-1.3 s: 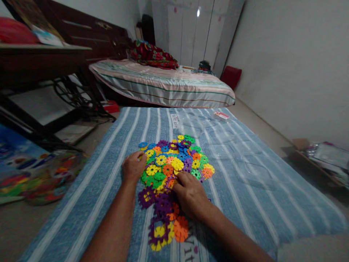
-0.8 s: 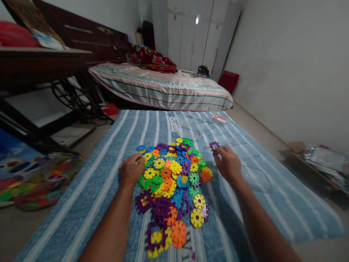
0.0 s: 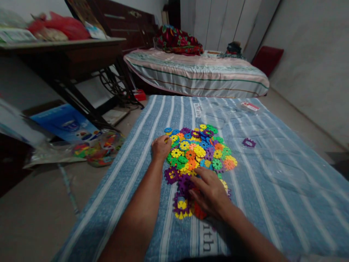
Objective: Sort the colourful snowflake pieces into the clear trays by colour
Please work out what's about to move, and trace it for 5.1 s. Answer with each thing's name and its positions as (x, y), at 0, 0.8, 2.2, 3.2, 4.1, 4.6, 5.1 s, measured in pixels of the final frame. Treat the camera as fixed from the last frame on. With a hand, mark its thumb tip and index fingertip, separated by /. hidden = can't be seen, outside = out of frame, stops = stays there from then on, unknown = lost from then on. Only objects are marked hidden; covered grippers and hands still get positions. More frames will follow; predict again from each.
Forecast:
purple snowflake piece: (184, 185) (185, 179) (254, 144) hidden hidden hidden hidden
large purple square frame piece: (182, 204) (182, 204) (185, 205) (252, 138) (251, 142) stops
right hand: (194, 187)/(190, 180) (194, 181)/(192, 184) (184, 214)/(185, 194) (255, 135)/(258, 136) (225, 191)/(225, 184) (223, 189)/(224, 186) (230, 193)/(231, 194)

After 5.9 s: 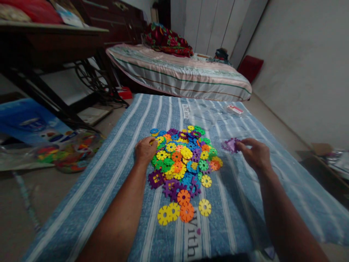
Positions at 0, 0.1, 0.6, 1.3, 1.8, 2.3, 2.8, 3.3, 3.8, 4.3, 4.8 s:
light purple snowflake piece: (230, 146) (236, 141) hidden hidden hidden hidden hidden hidden hidden hidden hidden
small purple snowflake piece: hidden hidden hidden (212, 169) (218, 159) hidden hidden hidden hidden hidden hidden
small purple snowflake piece: hidden hidden hidden hidden (197, 158) (197, 158) (198, 157) (199, 160) (214, 154) hidden hidden
right hand: (237, 143)/(239, 146) (242, 138)/(244, 141) (204, 171)/(206, 164) (206, 170)/(208, 169) (221, 156)/(222, 156) (225, 149)/(224, 148) (196, 162)/(195, 154) (198, 164)/(198, 162) (213, 155)/(212, 154) (204, 158)/(204, 157) (198, 162)/(201, 161)

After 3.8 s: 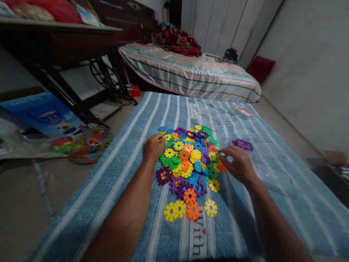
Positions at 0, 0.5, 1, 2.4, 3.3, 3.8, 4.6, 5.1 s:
purple notched piece: (201, 189) (201, 189) (201, 189) (202, 183) (233, 153) hidden hidden hidden
large round purple snowflake piece: hidden hidden (183, 192) (183, 192) (183, 192) (183, 192) (184, 193) (195, 185)
right hand: (220, 155)/(219, 154) (210, 158)/(210, 156) (204, 161)/(207, 161) (201, 188)/(201, 183) (239, 150)/(241, 149) (191, 184)/(190, 181) (191, 192)/(192, 193) (202, 182)/(203, 187)

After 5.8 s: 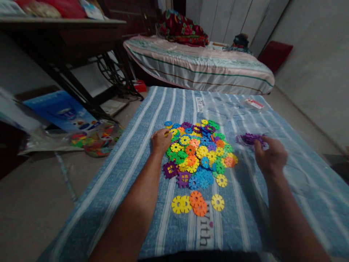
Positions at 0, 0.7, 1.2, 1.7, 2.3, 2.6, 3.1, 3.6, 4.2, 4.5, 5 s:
purple square window piece: (184, 180) (183, 181) (182, 177) (244, 137) (253, 139) hidden hidden hidden hidden hidden hidden
right hand: (256, 140)/(257, 139) (184, 187)/(184, 175) (186, 183)/(182, 180) (253, 137)/(250, 140) (200, 168)/(200, 158) (196, 187)/(190, 184) (202, 176)/(202, 170) (209, 171)/(206, 174) (209, 169)/(206, 173) (210, 171)/(206, 170) (212, 168)/(209, 166)

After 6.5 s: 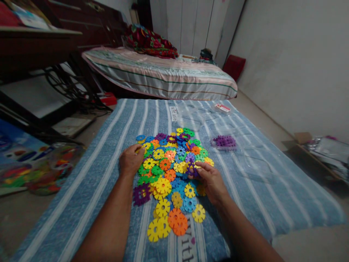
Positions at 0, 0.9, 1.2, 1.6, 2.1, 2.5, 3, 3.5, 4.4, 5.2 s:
dark purple snowflake piece: (193, 171) (190, 174) (189, 175) (188, 176) (188, 175) stops
right hand: (195, 168)/(196, 165) (192, 174)/(192, 168) (190, 175)/(191, 169) (190, 175)/(191, 169) (191, 174)/(192, 169) stops

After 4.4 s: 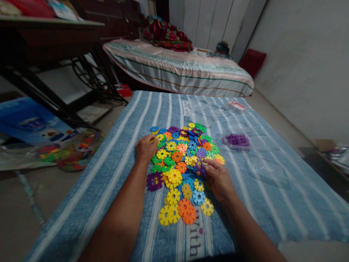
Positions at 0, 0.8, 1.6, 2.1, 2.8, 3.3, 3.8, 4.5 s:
right hand: (203, 166)/(204, 162) (203, 166)/(205, 162) (204, 166)/(206, 162) (230, 140)/(231, 142) (205, 155)/(206, 155) (180, 167)/(180, 169) (171, 177)/(166, 178) (173, 175)/(169, 177)

